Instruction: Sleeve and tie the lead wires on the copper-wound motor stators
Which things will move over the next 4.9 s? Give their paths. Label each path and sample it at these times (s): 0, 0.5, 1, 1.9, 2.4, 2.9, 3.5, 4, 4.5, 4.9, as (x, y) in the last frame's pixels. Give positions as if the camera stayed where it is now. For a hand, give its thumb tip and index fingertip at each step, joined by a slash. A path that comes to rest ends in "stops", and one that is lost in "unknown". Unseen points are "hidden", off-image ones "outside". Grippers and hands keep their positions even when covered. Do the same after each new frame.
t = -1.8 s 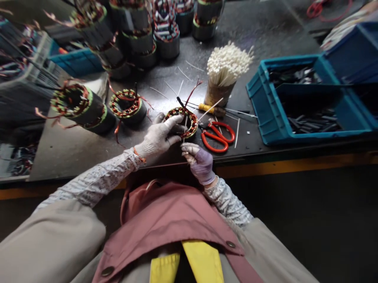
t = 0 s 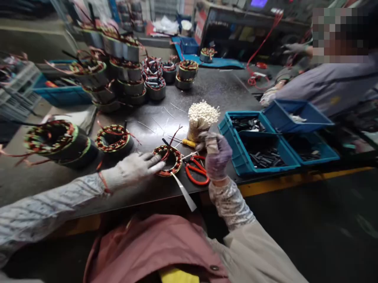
thin white tie strip: (190, 155) (188, 144) (185, 139) (178, 130) stops
thin white tie strip: (184, 191) (193, 175) (195, 165) (199, 153) (199, 155) (200, 154) (199, 155) (200, 155) (193, 159) (199, 154)
thin white tie strip: hidden hidden hidden (175, 192) (168, 176) (172, 181) (174, 183) (172, 182) (180, 184) (186, 172)
left hand: (150, 167)/(164, 167) (150, 175)/(164, 172) (160, 179)/(168, 174) (168, 178)/(172, 164) (164, 175)/(166, 154) (170, 175)/(174, 173) (170, 176)/(175, 174) (169, 180)/(170, 175) (162, 186)/(166, 175) (165, 180)/(168, 170)
right hand: (202, 133)/(199, 135) (199, 119)/(198, 118) (209, 108)/(205, 107) (187, 221)/(180, 218) (172, 188)/(171, 184) (170, 186)/(169, 186) (168, 177)/(168, 177) (187, 193)/(185, 203) (212, 152)/(204, 151) (199, 174)/(195, 160)

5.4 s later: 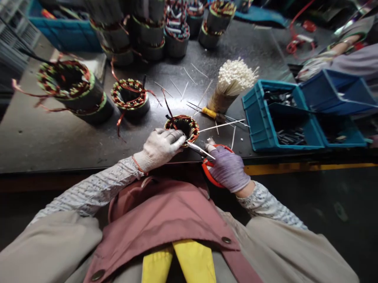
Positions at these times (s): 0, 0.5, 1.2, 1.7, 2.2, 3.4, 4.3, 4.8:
copper-wound motor stator: (182, 130) (181, 131) (177, 130) (150, 100) (42, 50) (40, 56) stops
copper-wound motor stator: (130, 97) (130, 97) (130, 97) (130, 97) (130, 97) (170, 128) (171, 126) (178, 127)
red-handled scissors: (211, 161) (213, 154) (211, 141) (217, 147) (216, 142) (223, 128) stops
thin white tie strip: (203, 97) (203, 99) (203, 110) (193, 112) (193, 112) hidden hidden hidden
left hand: (184, 147)/(185, 138) (180, 146)/(182, 139) (180, 143)/(194, 134) (158, 112)/(152, 72) (86, 76)/(64, 32) (164, 140)/(169, 136) (171, 141)/(172, 134) (169, 139)/(175, 133)
right hand: (207, 158)/(204, 145) (211, 152)/(209, 139) (206, 140)/(203, 127) (213, 142)/(212, 135) (214, 141)/(215, 131) (191, 111)/(192, 120) (220, 84)/(219, 87) unknown

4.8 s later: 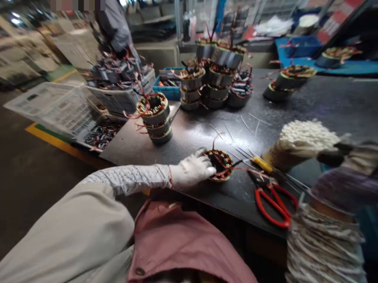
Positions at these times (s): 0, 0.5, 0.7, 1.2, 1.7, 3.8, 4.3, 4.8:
copper-wound motor stator: (219, 166) (222, 160) (222, 159) (222, 160) (222, 160) hidden (226, 166) (223, 163)
thin white tie strip: hidden (223, 194) (222, 191) (221, 185) (226, 191) hidden hidden (232, 181)
left hand: (206, 174)/(213, 170) (215, 178)/(220, 169) (218, 176)/(223, 166) (217, 176)/(225, 163) (218, 175)/(227, 164) unknown

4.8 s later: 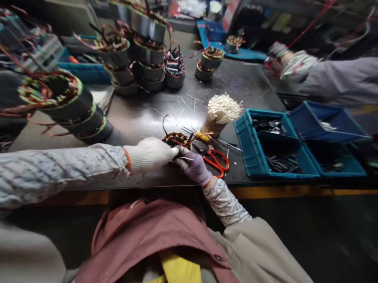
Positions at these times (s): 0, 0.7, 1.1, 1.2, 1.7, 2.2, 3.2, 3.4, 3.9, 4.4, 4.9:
thin white tie strip: (185, 159) (193, 155) (201, 169) (195, 160) (204, 147) (209, 142) (210, 139) (209, 139) (208, 136) (208, 140) (211, 138)
thin white tie strip: hidden hidden hidden hidden hidden (195, 156) (183, 168) (183, 169) (180, 151) (181, 162) (181, 160)
right hand: (176, 158)/(173, 147) (180, 157)/(175, 148) (181, 157)/(174, 157) (201, 146)/(196, 140) (233, 107)/(234, 108) (210, 178)/(209, 177) (188, 192)/(186, 192) (190, 194)/(188, 194) (177, 165)/(177, 165) (182, 164)/(183, 165) (180, 168)/(180, 168)

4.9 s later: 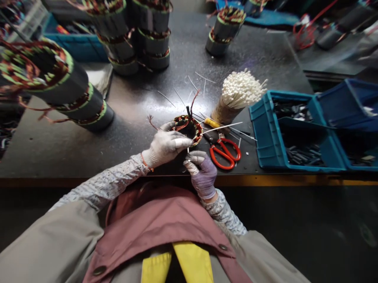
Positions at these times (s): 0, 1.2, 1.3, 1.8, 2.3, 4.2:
thin white tie strip: (188, 152) (191, 153) (191, 153) (191, 152) (189, 153) (212, 143)
left hand: (187, 145)/(191, 143) (187, 146)/(194, 145) (187, 146)/(194, 145) (188, 146)/(195, 143) (187, 147)/(193, 145) (172, 143)/(182, 142)
right hand: (187, 159)/(187, 160) (186, 152)/(187, 155) (188, 155)/(188, 157) (189, 156)/(189, 157) (187, 148)/(188, 147) (217, 190)/(217, 189)

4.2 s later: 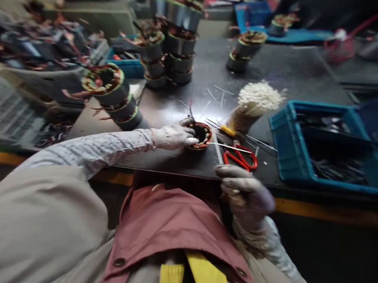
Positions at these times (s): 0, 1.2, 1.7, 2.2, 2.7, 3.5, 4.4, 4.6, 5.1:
red-handled scissors: (237, 156) (237, 156) (237, 156) (237, 156) (237, 156) (237, 156) (223, 176) (219, 172) (225, 169)
thin white tie strip: hidden (226, 107) (227, 105) (227, 106) (228, 106) hidden (218, 109) (219, 109) (221, 110)
thin white tie strip: (227, 146) (241, 134) (243, 132) (242, 135) (242, 134) hidden (233, 138) (233, 140) (232, 143)
thin white tie strip: (217, 148) (203, 148) (205, 148) (205, 150) (204, 153) (246, 147) (216, 157) (210, 146) hidden
left hand: (189, 144)/(198, 144) (198, 144)/(203, 126) (202, 145)/(206, 145) (201, 145)/(207, 146) (204, 142)/(208, 142) (202, 148)/(207, 148) (191, 153)/(194, 145) (191, 154)/(195, 145) (187, 153)/(193, 146)
right hand: (228, 186)/(229, 183) (203, 156)/(201, 154) (202, 150)/(202, 154) (202, 145)/(204, 145) (225, 152)/(222, 150) unknown

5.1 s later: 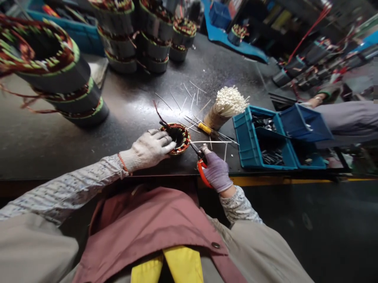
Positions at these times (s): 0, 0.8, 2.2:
copper-wound motor stator: (175, 139) (173, 139) (4, 18)
red-handled scissors: (203, 164) (203, 153) (195, 157)
left hand: (170, 154)/(175, 145) (160, 154)/(171, 145) outside
right hand: (201, 162)/(200, 148) (200, 152)/(199, 142) (194, 156)/(194, 144)

